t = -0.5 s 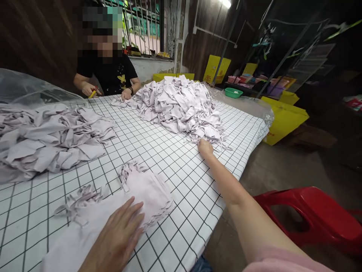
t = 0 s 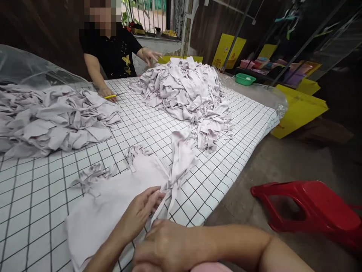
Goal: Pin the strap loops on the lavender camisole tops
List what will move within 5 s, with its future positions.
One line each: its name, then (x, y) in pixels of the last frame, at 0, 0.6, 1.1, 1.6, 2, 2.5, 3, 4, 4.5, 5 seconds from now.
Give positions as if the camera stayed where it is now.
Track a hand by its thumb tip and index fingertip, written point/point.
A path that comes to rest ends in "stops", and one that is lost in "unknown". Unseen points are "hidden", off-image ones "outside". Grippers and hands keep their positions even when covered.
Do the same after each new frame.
lavender camisole top: (182, 153) (175, 158) (160, 174) (121, 186) (106, 193) (99, 239) (106, 242) outside outside outside
lavender camisole top: (179, 171) (182, 183) (184, 183) (196, 169) stops
left hand: (159, 195)/(163, 190) (163, 174)/(162, 175) (151, 161)/(156, 166) (114, 179)/(121, 178) (78, 188)/(86, 179) (96, 192)/(108, 185) (79, 205)/(79, 190) unknown
right hand: outside/(143, 259) (179, 166)/(182, 166) (182, 177)/(179, 172) (190, 154)/(188, 148) (134, 218)/(138, 210) (102, 191)/(97, 168) (81, 193)/(92, 195) (123, 214)/(137, 213) (145, 181)/(153, 189) (166, 156)/(170, 162)

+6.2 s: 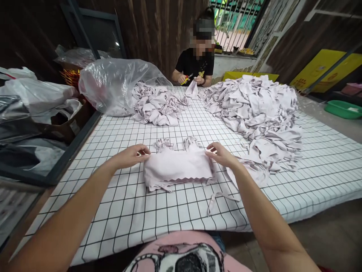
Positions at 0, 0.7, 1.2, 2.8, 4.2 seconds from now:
lavender camisole top: (179, 166) (177, 167) (176, 168) (176, 134) (182, 165)
left hand: (150, 160)/(147, 159) (152, 180)/(143, 184) (149, 175)/(142, 183) unknown
right hand: (208, 152)/(211, 152) (208, 174)/(212, 179) (208, 172)/(211, 173) (201, 130)/(205, 130) (204, 169)/(204, 157)

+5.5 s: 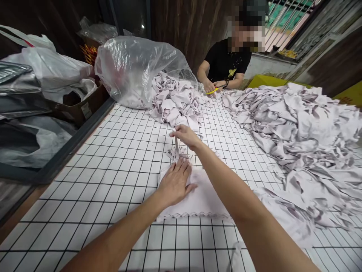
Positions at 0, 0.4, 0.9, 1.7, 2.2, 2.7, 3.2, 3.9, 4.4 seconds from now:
lavender camisole top: (197, 193) (201, 195) (200, 191) (200, 192) (196, 195) (191, 193) stops
left hand: (197, 184)/(192, 165) (195, 184)/(194, 166) (192, 183)/(194, 165) (194, 183)/(195, 167) (194, 175)/(196, 158) (180, 170)/(178, 167) (183, 170)/(181, 174) (182, 173)/(182, 175) (184, 177)/(180, 180)
right hand: (174, 134)/(175, 133) (212, 190)/(207, 191) (188, 192)/(196, 200) (197, 226)/(197, 231) (197, 159)/(194, 163) (187, 162)/(188, 165) (184, 168)/(187, 171) (186, 172)/(192, 174) (185, 174)/(193, 176)

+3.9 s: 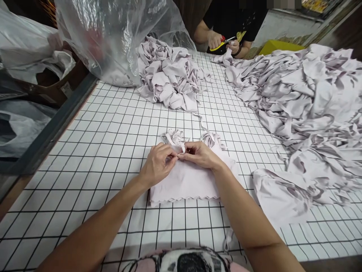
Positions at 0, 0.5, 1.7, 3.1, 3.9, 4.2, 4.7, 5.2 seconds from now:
left hand: (176, 158)/(176, 160) (179, 162)/(174, 165) (179, 162)/(174, 168) (178, 162)/(172, 168) (178, 161)/(178, 166) stops

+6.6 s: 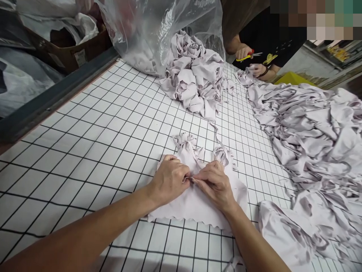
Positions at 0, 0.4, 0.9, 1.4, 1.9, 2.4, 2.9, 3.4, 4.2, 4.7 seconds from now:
lavender camisole top: (195, 199) (194, 199) (194, 200) (195, 199) (199, 198) (199, 198) (200, 198) (199, 196) (202, 194) (218, 197)
left hand: (186, 175)/(187, 180) (186, 175)/(186, 181) (186, 175)/(186, 181) (188, 176)/(187, 181) (191, 174)/(187, 179) (194, 174)/(183, 181) (190, 173)/(187, 177) (191, 174)/(184, 178) (235, 197)/(242, 185) (233, 192)/(237, 179)
right hand: (196, 179)/(194, 179) (197, 179)/(193, 181) (199, 179)/(193, 181) (202, 177)/(195, 179) (195, 171)/(199, 174) (193, 168)/(200, 175) (193, 171)/(197, 172) (195, 163)/(196, 163) (234, 157)/(237, 162) (246, 154)/(244, 157)

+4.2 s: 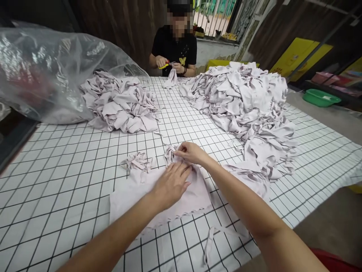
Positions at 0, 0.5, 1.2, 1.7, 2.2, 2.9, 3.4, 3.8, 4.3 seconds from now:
left hand: (189, 183)/(192, 170) (189, 179)/(190, 166) (189, 179)/(191, 161) (190, 180)/(192, 161) (190, 179)/(191, 160) (186, 166)/(186, 165) (177, 167)/(178, 170) (176, 180)/(173, 176) (176, 179)/(175, 182)
right hand: (175, 152)/(182, 154) (176, 146)/(180, 149) (191, 175)/(195, 177) (206, 191)/(208, 195) (214, 204)/(213, 205) (188, 162)/(191, 163) (180, 167)/(175, 162) (180, 171)/(180, 173) (180, 172)/(181, 174)

